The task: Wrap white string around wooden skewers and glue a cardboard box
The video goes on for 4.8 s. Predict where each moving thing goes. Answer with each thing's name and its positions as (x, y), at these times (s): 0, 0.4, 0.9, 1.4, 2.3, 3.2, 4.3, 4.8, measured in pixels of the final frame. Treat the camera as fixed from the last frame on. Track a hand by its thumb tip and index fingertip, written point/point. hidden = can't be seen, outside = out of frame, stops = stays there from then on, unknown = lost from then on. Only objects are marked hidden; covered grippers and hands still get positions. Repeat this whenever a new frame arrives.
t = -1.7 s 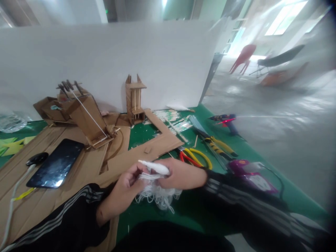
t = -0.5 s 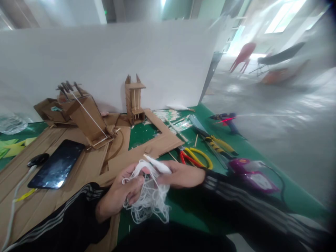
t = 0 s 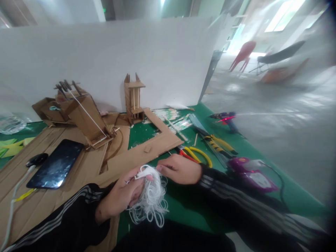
wooden skewer wrapped in white string: (155, 176) (151, 186) (156, 170) (136, 173) (131, 171) hidden (137, 156) (155, 133)
tangled bundle of white string: (149, 195) (152, 201) (155, 195) (153, 192) (155, 186) (155, 185) (158, 186) (155, 186)
left hand: (144, 175)/(149, 176) (150, 177)/(155, 176) (147, 180)/(141, 158) (139, 177)/(142, 169) (127, 173)/(131, 167) unknown
right hand: (158, 168)/(167, 176) (153, 193)/(163, 188) (158, 165)/(164, 174) (163, 165)/(167, 174) (170, 164)/(159, 155) (181, 150)/(180, 152) (165, 161)/(160, 163) (178, 148)/(176, 158)

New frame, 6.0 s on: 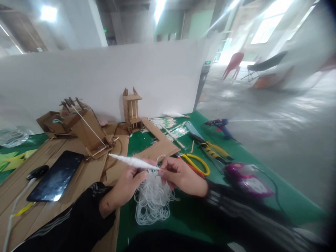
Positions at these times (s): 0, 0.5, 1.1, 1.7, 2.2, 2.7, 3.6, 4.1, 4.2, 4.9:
left hand: (149, 170)/(154, 165) (150, 165)/(154, 164) (147, 163)/(151, 162) (148, 163)/(150, 160) (148, 164)/(151, 162) (147, 164)/(151, 161) (147, 163)/(150, 159) (145, 163)/(148, 158) (144, 162)/(147, 158) (139, 161)/(143, 157)
right hand: (158, 172)/(164, 173) (158, 168)/(161, 174) (158, 167)/(161, 171) (160, 165)/(160, 173) (160, 166)/(159, 172) (160, 168)/(160, 179) (161, 165)/(159, 174) stops

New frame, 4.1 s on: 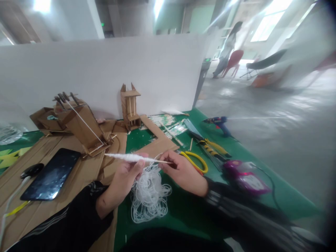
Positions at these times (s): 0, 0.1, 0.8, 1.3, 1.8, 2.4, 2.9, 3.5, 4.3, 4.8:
wooden skewer wrapped in white string: (136, 158) (136, 158) (137, 158) (136, 157) (140, 159) (155, 152) (159, 156) stops
left hand: (143, 161)/(146, 156) (142, 160)/(145, 156) (137, 158)/(141, 154) (137, 159)/(141, 154) (143, 164)/(146, 158) (147, 175)/(146, 167) (151, 178)/(150, 171) (141, 166)/(140, 175) (151, 174)/(155, 167) (138, 164)/(138, 172)
right hand: (159, 163)/(160, 166) (160, 162)/(159, 167) (159, 162)/(160, 165) (160, 162)/(162, 165) (160, 168)/(157, 168) (160, 163)/(158, 165) (154, 175)/(157, 173) (158, 173)/(161, 176) (156, 179)/(156, 173) (155, 176)/(156, 175)

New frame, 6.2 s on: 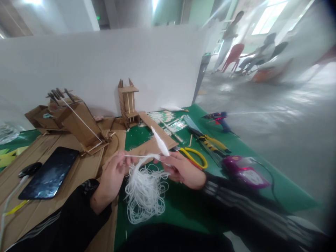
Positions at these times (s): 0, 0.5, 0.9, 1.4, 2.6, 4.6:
wooden skewer wrapped in white string: (162, 146) (162, 147) (157, 151) hidden hidden (146, 148)
tangled bundle of white string: (145, 192) (146, 192) (146, 194) (141, 187) (142, 187) hidden
right hand: (160, 157)/(159, 163) (158, 158)/(159, 165) (159, 155)/(155, 164) (159, 183)/(160, 191) (164, 158)/(166, 163) (161, 158)/(160, 157)

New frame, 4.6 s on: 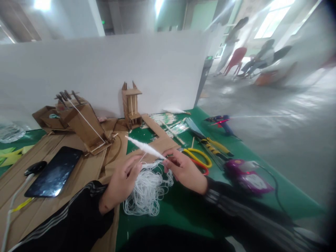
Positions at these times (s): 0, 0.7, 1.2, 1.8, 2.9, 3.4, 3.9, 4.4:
wooden skewer wrapped in white string: (149, 149) (142, 160) (143, 146) (136, 156) (135, 159) (135, 160) stops
right hand: (164, 160)/(162, 159) (164, 166)/(157, 163) (166, 161)/(165, 174) (161, 167)/(158, 173) (160, 166)/(159, 175) (159, 167)/(160, 175) (160, 168)/(160, 174) (158, 170)/(160, 172)

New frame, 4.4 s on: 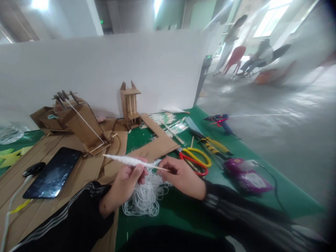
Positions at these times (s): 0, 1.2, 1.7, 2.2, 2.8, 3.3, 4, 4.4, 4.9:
wooden skewer wrapped in white string: (134, 162) (134, 163) (133, 163) (133, 163) (130, 164) (129, 163) stops

